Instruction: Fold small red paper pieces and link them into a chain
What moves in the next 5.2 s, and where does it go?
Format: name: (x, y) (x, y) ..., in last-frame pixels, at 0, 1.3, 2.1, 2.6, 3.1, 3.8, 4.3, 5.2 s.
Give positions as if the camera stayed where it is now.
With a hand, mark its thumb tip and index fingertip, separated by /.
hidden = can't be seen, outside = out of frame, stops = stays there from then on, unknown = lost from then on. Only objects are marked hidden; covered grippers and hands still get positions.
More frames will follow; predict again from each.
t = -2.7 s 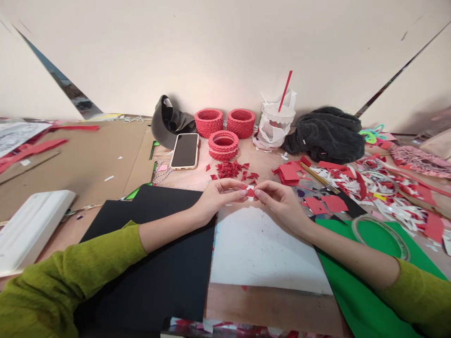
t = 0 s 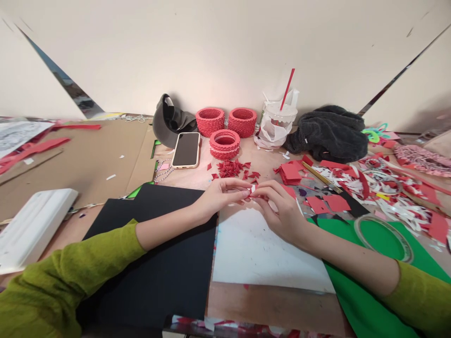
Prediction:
small red paper piece: hidden hidden hidden hidden (266, 192) (266, 192) (265, 192) (252, 192)
left hand: (253, 195)/(255, 188) (252, 195)/(253, 190) (252, 198)/(254, 197) (253, 198)/(251, 194) (233, 172)/(234, 166) (236, 175)/(240, 174) (236, 176)/(242, 176) (250, 193)/(252, 189)
right hand: (259, 198)/(251, 198) (255, 194)/(254, 191) (254, 196)/(256, 197) (256, 193)/(254, 195) (266, 193)/(256, 185) (263, 191)/(255, 189) (262, 191)/(254, 191) (258, 190)/(254, 185)

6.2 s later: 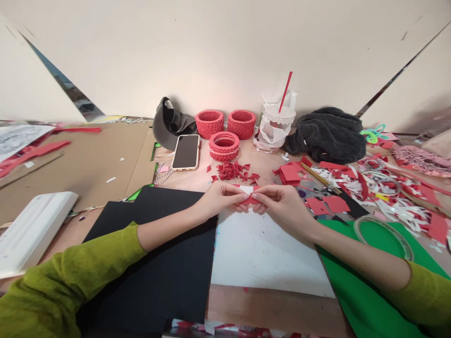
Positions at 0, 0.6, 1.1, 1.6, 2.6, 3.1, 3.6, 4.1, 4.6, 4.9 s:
right hand: (253, 195)/(247, 196) (252, 197)/(249, 198) (253, 198)/(256, 205) (253, 199)/(254, 196) (256, 191)/(255, 192) (255, 195)/(256, 199) (251, 204)/(250, 188) (259, 192)/(253, 191) (256, 196)/(254, 192) (259, 198)/(252, 199)

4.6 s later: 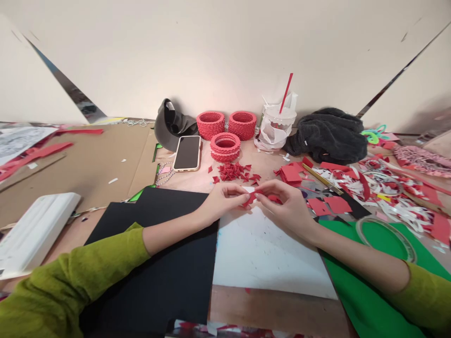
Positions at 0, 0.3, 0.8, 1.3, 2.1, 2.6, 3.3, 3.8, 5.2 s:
left hand: (253, 197)/(253, 199) (252, 195)/(253, 199) (253, 196)/(254, 201) (253, 198)/(254, 204) (254, 199)/(255, 201) (252, 195)/(249, 195) (258, 204)/(256, 205) (257, 205)/(255, 208) (253, 198)/(253, 191)
right hand: (258, 196)/(256, 193) (260, 199)/(253, 200) (259, 197)/(252, 196) (258, 197)/(255, 203) (268, 197)/(255, 192) (263, 199)/(255, 199) (256, 195)/(256, 195) (255, 195)/(257, 197) (260, 197)/(257, 191)

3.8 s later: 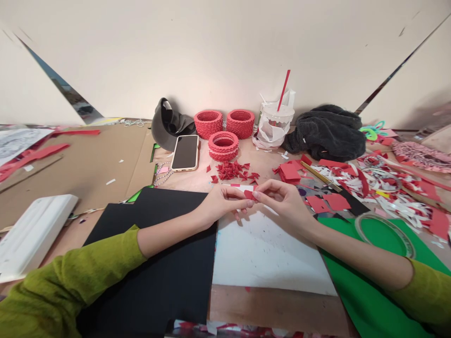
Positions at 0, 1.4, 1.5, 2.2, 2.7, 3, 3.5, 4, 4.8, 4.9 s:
left hand: (256, 204)/(254, 207) (252, 197)/(252, 190) (250, 194)/(249, 190) (250, 196)/(246, 193) (251, 197)/(246, 194) (250, 194)/(249, 190) (252, 199)/(250, 194) (254, 202)/(250, 196) (249, 195)/(245, 192) (251, 197)/(247, 194)
right hand: (253, 194)/(256, 195) (258, 196)/(255, 190) (259, 192)/(256, 191) (254, 194)/(255, 197) (253, 194)/(254, 198) (257, 195)/(255, 192) (258, 194)/(254, 197) (256, 194)/(255, 194) (251, 200)/(251, 203) (251, 199)/(251, 203)

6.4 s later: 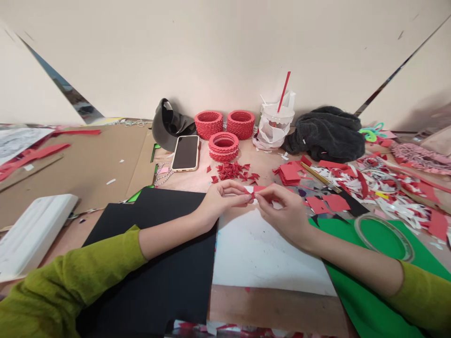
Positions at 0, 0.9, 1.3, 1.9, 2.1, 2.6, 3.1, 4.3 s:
small red paper piece: (252, 198) (249, 199) (250, 202) (249, 198) (252, 196) (253, 197) (252, 198) (232, 175)
left hand: (253, 198)/(247, 193) (248, 195)/(246, 191) (253, 202)/(253, 197) (252, 204)/(248, 191) (252, 204)/(250, 194) (252, 201)/(252, 196) (252, 199)/(250, 197) (237, 180)/(232, 165)
right hand: (258, 196)/(257, 201) (259, 206)/(250, 202) (261, 203)/(252, 204) (256, 199)/(254, 199) (257, 197)/(258, 196) (255, 198)/(257, 199) (254, 198)/(255, 199) (264, 194)/(254, 186)

